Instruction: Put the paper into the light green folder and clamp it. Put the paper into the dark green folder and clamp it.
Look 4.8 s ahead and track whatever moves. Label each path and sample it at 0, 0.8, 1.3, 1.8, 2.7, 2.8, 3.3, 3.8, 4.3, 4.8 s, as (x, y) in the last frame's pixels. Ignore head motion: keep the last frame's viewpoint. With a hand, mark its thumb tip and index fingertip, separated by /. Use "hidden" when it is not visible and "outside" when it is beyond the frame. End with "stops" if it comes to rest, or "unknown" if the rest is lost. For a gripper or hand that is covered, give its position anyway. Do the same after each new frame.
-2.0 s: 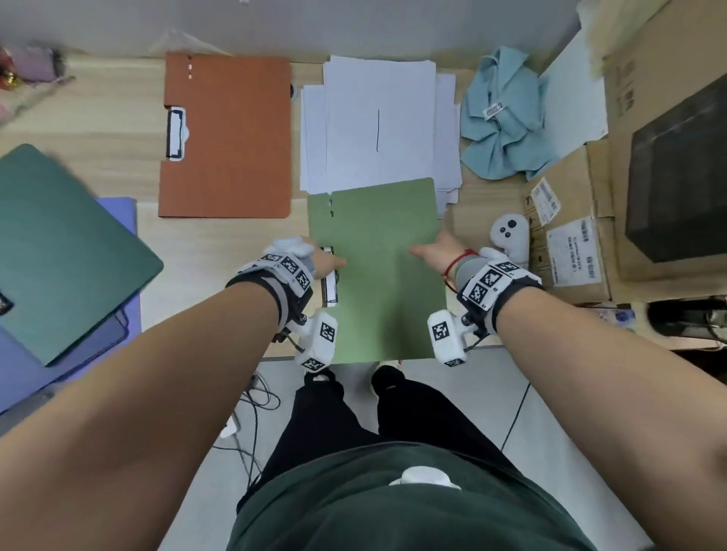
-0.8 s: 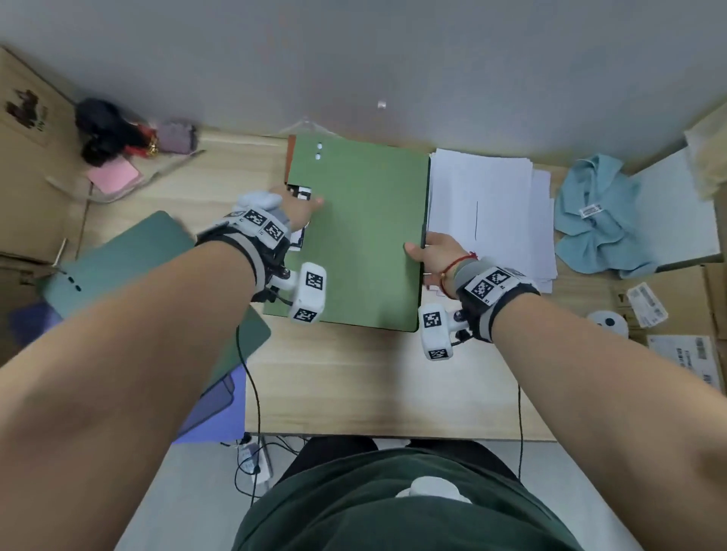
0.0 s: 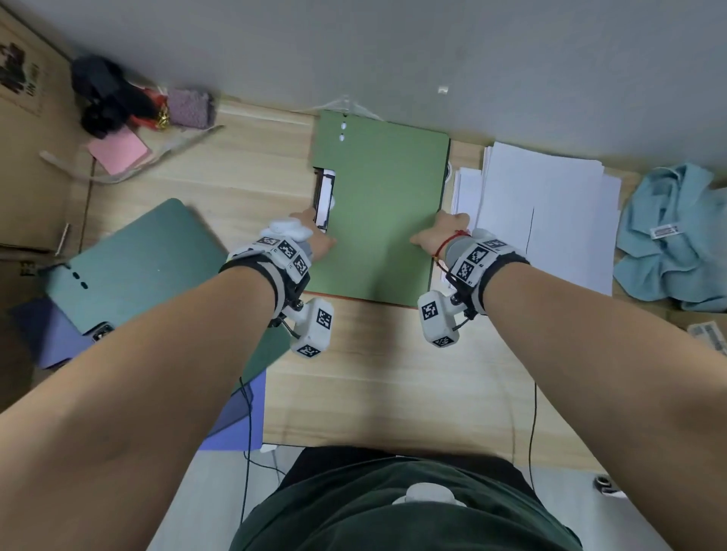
light green folder: (378, 210) (386, 194) stops
dark green folder: (148, 270) (148, 270) (178, 272) (236, 253) (375, 254) (408, 282) (457, 333) (474, 348) (420, 363) (399, 338)
left hand: (335, 240)/(321, 225) (188, 259)/(174, 266) unknown
right hand: (416, 239)/(440, 223) (280, 290)/(284, 286) (260, 327)/(267, 323) (295, 302)/(288, 286) (454, 275)/(457, 282) (488, 293)/(489, 300) (532, 354)/(538, 355) (601, 296)/(580, 352) (454, 281)/(430, 311) (430, 321)/(443, 323)

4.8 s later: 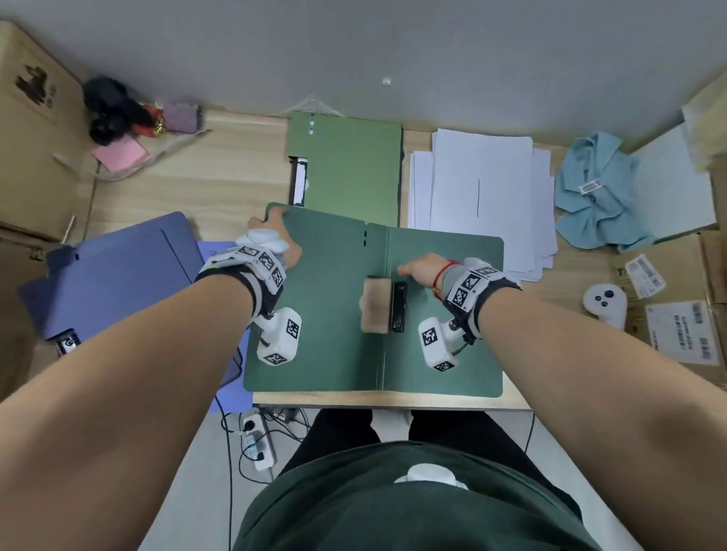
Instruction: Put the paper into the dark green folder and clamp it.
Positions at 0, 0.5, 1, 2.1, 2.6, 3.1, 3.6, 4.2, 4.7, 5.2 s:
dark green folder: (377, 307) (404, 304) (404, 304) (404, 304) (404, 304) (404, 304) (404, 304) (404, 304) (387, 296) (378, 295)
white paper sheets marked with a line: (480, 199) (480, 199) (481, 192) (504, 152) (503, 163) (467, 181) (454, 268) (465, 309) (462, 307) (453, 305)
left hand: (283, 240)/(279, 213) (404, 207)/(391, 194) (460, 210)/(429, 194) (467, 139)/(454, 125) (457, 154)/(440, 155) (421, 157)/(405, 149) (401, 247)/(395, 244) (413, 304)/(392, 294) (419, 303)/(401, 297) (404, 304)/(397, 294)
right hand: (396, 269)/(410, 276) (482, 209)/(480, 213) (523, 204)/(533, 211) (540, 170)/(547, 147) (533, 180)/(548, 163) (495, 181)/(498, 177) (480, 259)/(509, 264) (488, 299)/(514, 301) (485, 298)/(510, 298) (475, 295)/(501, 297)

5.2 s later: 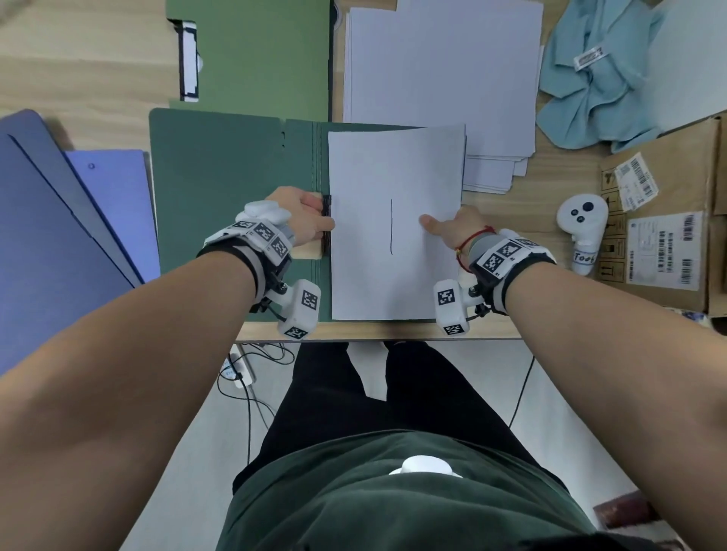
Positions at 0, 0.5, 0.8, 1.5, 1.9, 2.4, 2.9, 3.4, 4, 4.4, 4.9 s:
dark green folder: (295, 216) (297, 214) (297, 215) (303, 215) (295, 222) (270, 223) (340, 220) (398, 226) (380, 192) (299, 93) (250, 71)
left hand: (334, 226)/(326, 213) (346, 221)/(329, 211) (343, 218)/(325, 208) (352, 219)/(317, 213) (258, 192)/(202, 169) (185, 155)/(130, 149) outside/(335, 77) (357, 182)/(325, 190) (319, 121)/(302, 125) (221, 13)/(201, 66) (201, 79)/(190, 96)
right hand: (424, 213)/(460, 213) (419, 209)/(457, 207) (420, 210)/(456, 208) (448, 230)/(462, 227) (352, 174)/(362, 163) (321, 194)/(340, 191) (357, 71)/(344, 134) (443, 179)/(454, 191) (431, 168)/(446, 174) (367, 92)/(366, 99) (313, 59)/(322, 68)

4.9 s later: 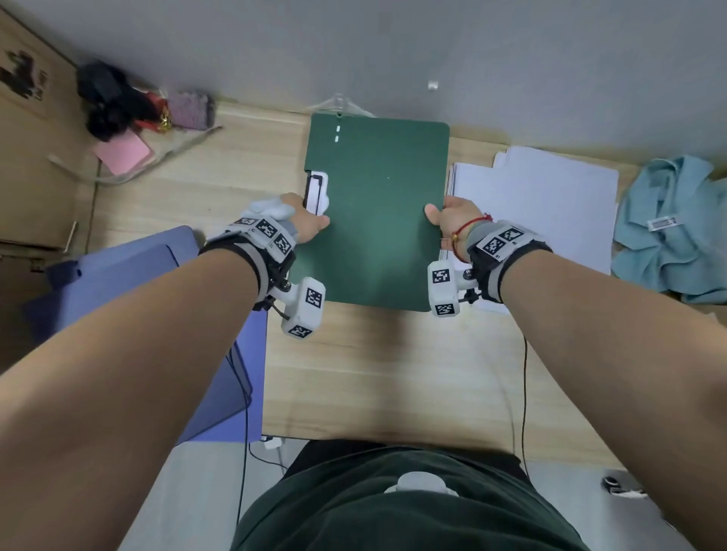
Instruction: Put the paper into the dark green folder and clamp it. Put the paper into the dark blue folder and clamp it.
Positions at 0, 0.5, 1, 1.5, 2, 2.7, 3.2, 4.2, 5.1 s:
dark green folder: (373, 212) (377, 204) (390, 191) stops
dark blue folder: (114, 290) (114, 290) (114, 290) (114, 290) (166, 328) (195, 286) (361, 249) (481, 322) (419, 347)
left hand: (335, 220)/(315, 223) (313, 225)/(312, 199) (309, 221)/(300, 193) (211, 264)/(193, 244) (140, 352)/(65, 362) (110, 271)/(92, 294) (308, 222)/(262, 233) (487, 301)/(437, 296) (348, 255)/(372, 223)
right hand: (424, 205)/(425, 206) (428, 215)/(446, 195) (423, 216)/(429, 184) (287, 250)/(284, 247) (201, 338)/(216, 324) (223, 298)/(253, 266) (398, 257)/(417, 247) (553, 316)/(548, 319) (454, 288)/(443, 298)

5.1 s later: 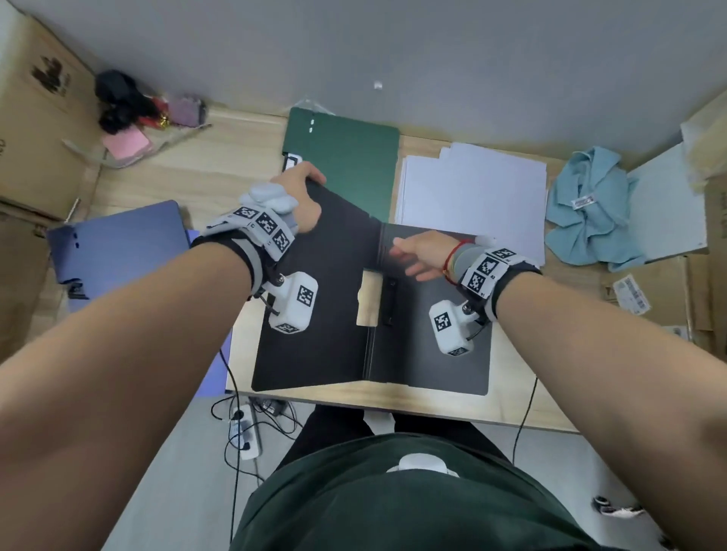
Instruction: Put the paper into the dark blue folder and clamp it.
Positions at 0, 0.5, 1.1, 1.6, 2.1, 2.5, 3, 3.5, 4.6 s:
dark blue folder: (369, 301) (383, 317) (387, 328) stops
blank white paper sheets: (471, 204) (471, 204) (471, 204) (460, 206) (463, 199) (488, 131) (467, 165) (476, 205) (496, 215)
left hand: (300, 204)/(322, 182) (331, 230)/(321, 223) (430, 233)/(429, 210) (422, 231)/(424, 218) (418, 220)/(410, 210) (437, 199)/(394, 194) (413, 183)/(403, 163) (435, 197)/(423, 175) (442, 222)/(435, 215)
right hand: (393, 239)/(388, 254) (421, 263)/(428, 266) (470, 189)/(481, 167) (462, 196)/(474, 174) (491, 183)/(482, 181) (513, 141)/(508, 128) (503, 194)/(506, 178) (506, 218)/(516, 200) (522, 246)/(526, 234)

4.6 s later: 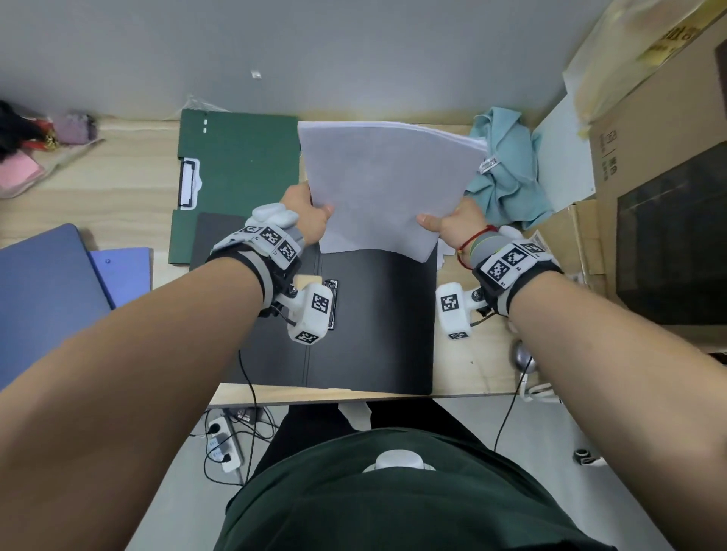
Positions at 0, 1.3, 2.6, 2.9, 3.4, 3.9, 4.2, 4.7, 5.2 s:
dark blue folder: (324, 318) (324, 318) (324, 318) (305, 296) stops
blank white paper sheets: (386, 191) (353, 256) (394, 296) (395, 299) (382, 304) stops
left hand: (330, 206)/(326, 200) (302, 234)/(295, 229) (335, 304)/(325, 301) (336, 309)/(331, 306) (335, 306)/(332, 302) (339, 307)/(331, 303) (343, 304)/(333, 301) (338, 305)/(327, 297) (339, 305)/(328, 295)
right hand: (416, 218)/(422, 206) (376, 256)/(396, 252) (418, 304)/(445, 303) (417, 303)/(442, 308) (405, 305)/(429, 305) (402, 307)/(428, 309) (401, 307)/(427, 308) (403, 307)/(434, 305) (411, 314)/(434, 328)

